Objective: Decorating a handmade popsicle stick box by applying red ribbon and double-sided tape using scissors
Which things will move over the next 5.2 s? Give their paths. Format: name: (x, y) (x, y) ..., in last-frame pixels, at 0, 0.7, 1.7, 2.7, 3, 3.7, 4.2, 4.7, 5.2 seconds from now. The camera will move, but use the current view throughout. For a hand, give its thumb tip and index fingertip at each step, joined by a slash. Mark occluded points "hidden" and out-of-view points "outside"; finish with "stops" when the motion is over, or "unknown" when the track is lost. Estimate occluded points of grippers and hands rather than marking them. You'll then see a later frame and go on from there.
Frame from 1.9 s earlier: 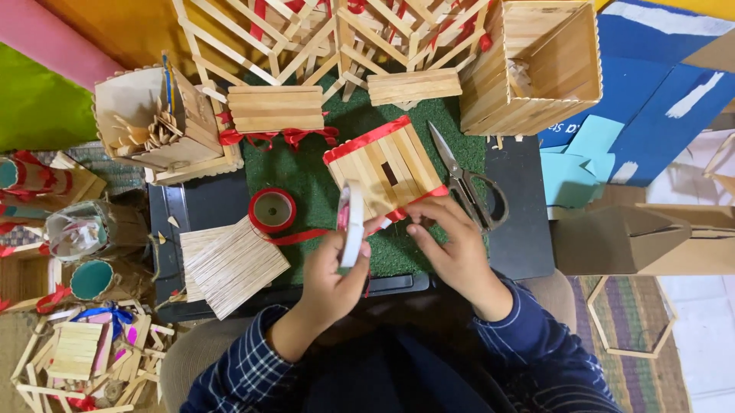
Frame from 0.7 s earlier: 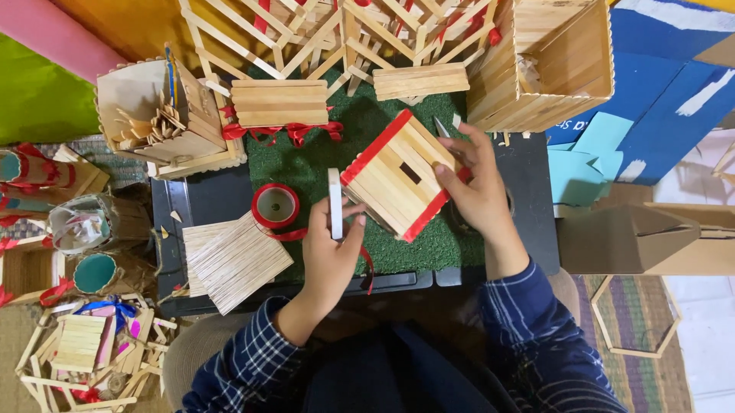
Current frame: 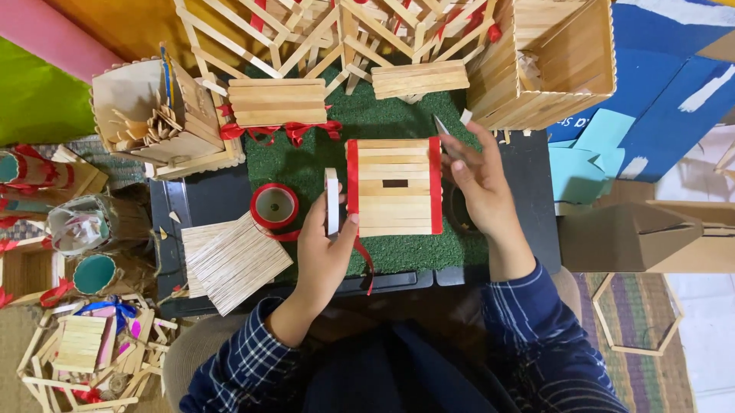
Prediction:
white double-sided tape roll: (332, 202) (339, 206) (340, 208) (340, 206) (341, 207) (340, 207) (340, 207) (335, 203) (305, 188)
metal scissors: (452, 155) (452, 155) (452, 155) (452, 155) (452, 155) (452, 155) (452, 155) (464, 177) (469, 167)
small white tape piece: (465, 116) (388, 229) stops
left hand: (357, 217)/(338, 189) (361, 215)/(342, 193) (360, 215)/(342, 193) (359, 215)/(343, 192) (360, 216)/(344, 193) (359, 216)/(343, 193) (377, 226)/(342, 195) (331, 211)/(339, 197) (312, 216)/(326, 203)
right hand: (458, 163)/(470, 123) (393, 225)/(403, 224) (391, 229)/(400, 229) (388, 225)/(404, 227) (389, 224)/(408, 228) (411, 224)/(433, 217) (413, 226)/(397, 233) (479, 200)/(498, 189) (472, 187)/(488, 174)

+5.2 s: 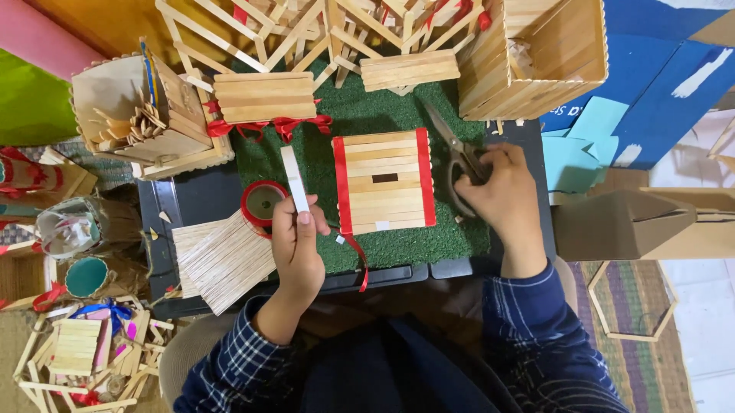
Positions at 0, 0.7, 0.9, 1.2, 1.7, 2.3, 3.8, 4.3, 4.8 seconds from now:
white double-sided tape roll: (295, 184) (309, 181) (306, 180) (320, 184) (357, 213) (313, 193) (328, 198) (289, 205) (250, 198)
metal scissors: (462, 158) (480, 162) (489, 158) (440, 218) (408, 240) (426, 233) (417, 229) (398, 245) (473, 193)
small white tape piece: hidden hidden hidden hidden hidden hidden (367, 192) (335, 227) (296, 196)
left hand: (303, 212)/(317, 198) (312, 212)/(328, 199) (310, 211)/(326, 197) (326, 220)/(342, 210) (378, 258)/(380, 243) (320, 228)/(335, 223) (330, 233)/(344, 232) (334, 231)/(312, 208) (291, 211)/(268, 202)
right hand: (466, 179)/(482, 165) (474, 186)/(487, 171) (469, 188)/(492, 173) (431, 247)/(454, 213) (397, 245)/(415, 237) (414, 284)/(439, 236) (409, 275)/(437, 232) (416, 265)/(422, 236) (476, 218)/(497, 195)

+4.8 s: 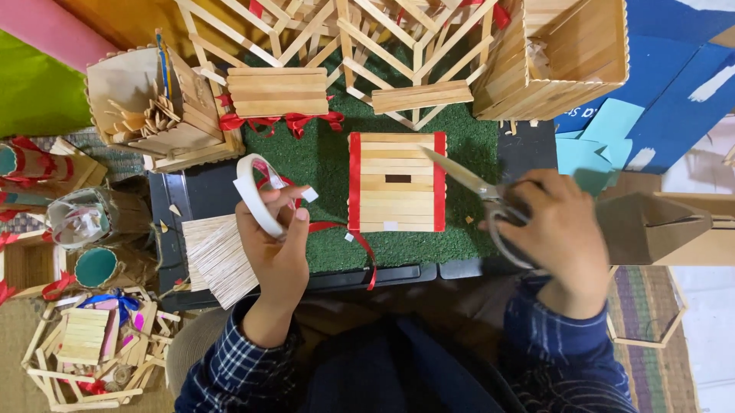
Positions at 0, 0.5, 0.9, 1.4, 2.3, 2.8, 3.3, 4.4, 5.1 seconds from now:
white double-sided tape roll: (263, 196) (281, 189) (284, 189) (286, 187) (287, 191) (330, 210) (345, 216) (305, 198) (314, 195)
metal scissors: (490, 196) (478, 190) (471, 193) stops
small white tape piece: (309, 195) (313, 181) (311, 184) (312, 183) (324, 181) (374, 207) (380, 207) (447, 149) (398, 147)
left hand: (303, 210)/(281, 200) (315, 201)/(299, 185) (315, 199)/(304, 182) (316, 199)/(305, 183) (315, 209)/(306, 190) (352, 238)/(352, 220) (355, 244)/(358, 230) (353, 213)/(308, 179) (357, 209)/(312, 177)
right hand: (487, 221)/(510, 198) (479, 214)/(500, 197) (468, 138)/(467, 125) (432, 111)/(434, 102) (443, 108)/(444, 95) (416, 202)/(401, 195) (392, 202)/(389, 204) (443, 158)/(452, 126) (406, 151)/(405, 123)

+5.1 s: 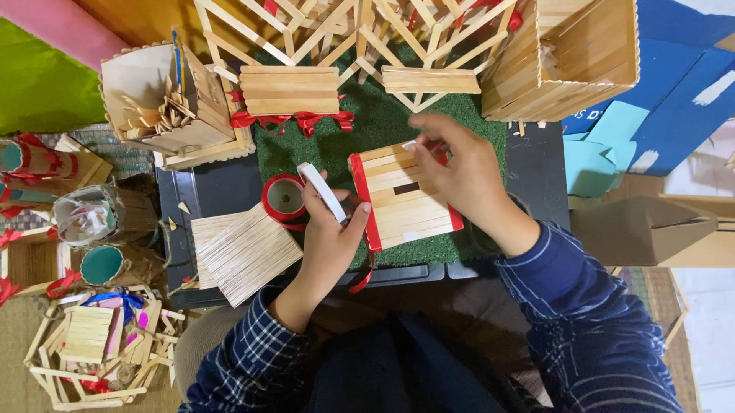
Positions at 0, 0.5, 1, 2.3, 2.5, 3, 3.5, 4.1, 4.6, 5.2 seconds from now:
white double-sided tape roll: (323, 193) (324, 193) (325, 193) (326, 193) (327, 193) (327, 194) (327, 195) (327, 194) (319, 189) (292, 184)
small white tape piece: (409, 146) (413, 143) (391, 149) (388, 151) (386, 151) (391, 148) (397, 145) stops
left hand: (366, 207)/(320, 176) (365, 207)/(323, 175) (365, 207)/(326, 175) (366, 206)/(329, 176) (367, 207)/(330, 177) (368, 207)/(331, 178) (367, 207)/(330, 178) (364, 206)/(329, 178) (356, 197)/(320, 172) (313, 200)/(308, 176)
right hand: (416, 150)/(416, 122) (419, 143)/(414, 139) (397, 146)/(395, 130) (392, 153)/(391, 127) (390, 154)/(390, 127) (387, 147)/(386, 119) (396, 140)/(406, 93) (424, 141)/(427, 100) (443, 172)/(449, 144) (453, 164)/(458, 140)

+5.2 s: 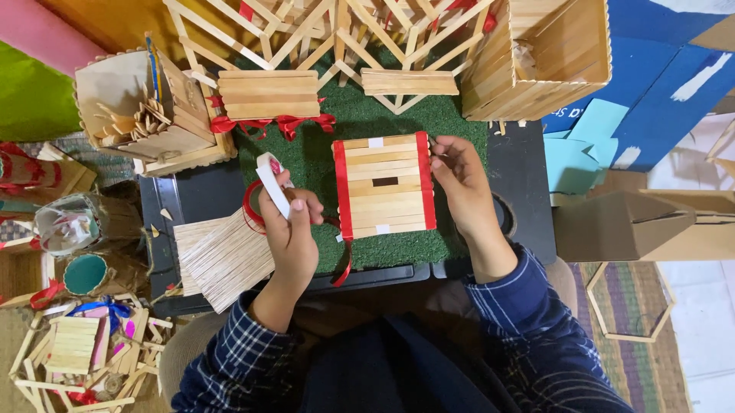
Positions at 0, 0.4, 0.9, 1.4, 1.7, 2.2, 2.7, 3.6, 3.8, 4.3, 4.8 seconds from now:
white double-sided tape roll: (274, 186) (343, 213) (340, 206) (312, 196) (315, 196) (320, 201) (329, 214) (338, 224) stops
metal scissors: (461, 205) (461, 205) (461, 205) (461, 205) (467, 197) (487, 187) (449, 258) (430, 266) stops
left hand: (297, 202)/(291, 177) (379, 252)/(364, 250) (368, 244)/(362, 219) (328, 219)/(332, 210) (318, 211)/(324, 206) (317, 210)/(328, 213) (328, 233)/(338, 236) (348, 250)/(356, 252) stops
right hand: (436, 163)/(441, 139) (405, 217)/(398, 198) (406, 237)/(402, 233) (459, 197)/(471, 169) (465, 221)/(494, 197) (474, 215)/(491, 197) (448, 322)/(452, 251) (443, 339)/(439, 263) (441, 337)/(440, 262) stops

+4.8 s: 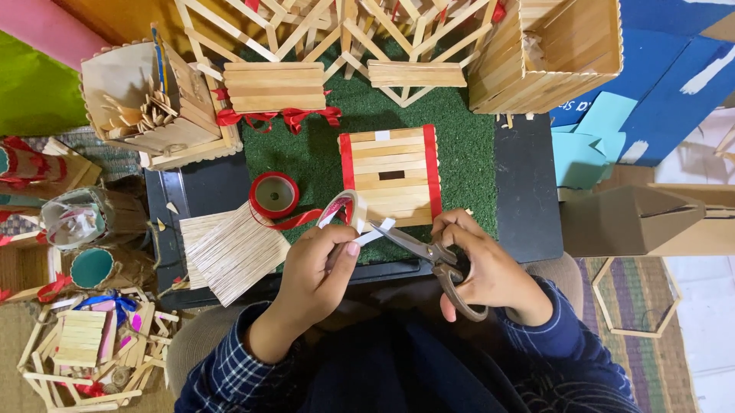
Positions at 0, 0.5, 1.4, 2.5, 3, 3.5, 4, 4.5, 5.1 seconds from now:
white double-sided tape roll: (341, 217) (315, 210) (263, 214) (314, 212) (300, 206) (301, 200) stops
metal scissors: (435, 255) (454, 236) (423, 247) (475, 168) stops
small white tape piece: (387, 224) (407, 199) (350, 233) (399, 238) (441, 214) (442, 208) stops
left hand: (351, 246)/(362, 246) (328, 229)/(325, 208) (348, 243)/(350, 244) (377, 246)/(390, 239) (372, 235)/(370, 199) (373, 226)/(346, 182) (379, 225)/(352, 180) stops
right hand: (443, 329)/(447, 258) (438, 285)/(470, 236) (427, 281)/(449, 240) (410, 239)/(405, 229) (449, 211)/(444, 209) (446, 187)/(457, 149) (447, 199)/(449, 205) (442, 207)/(448, 211) (440, 208)/(447, 213)

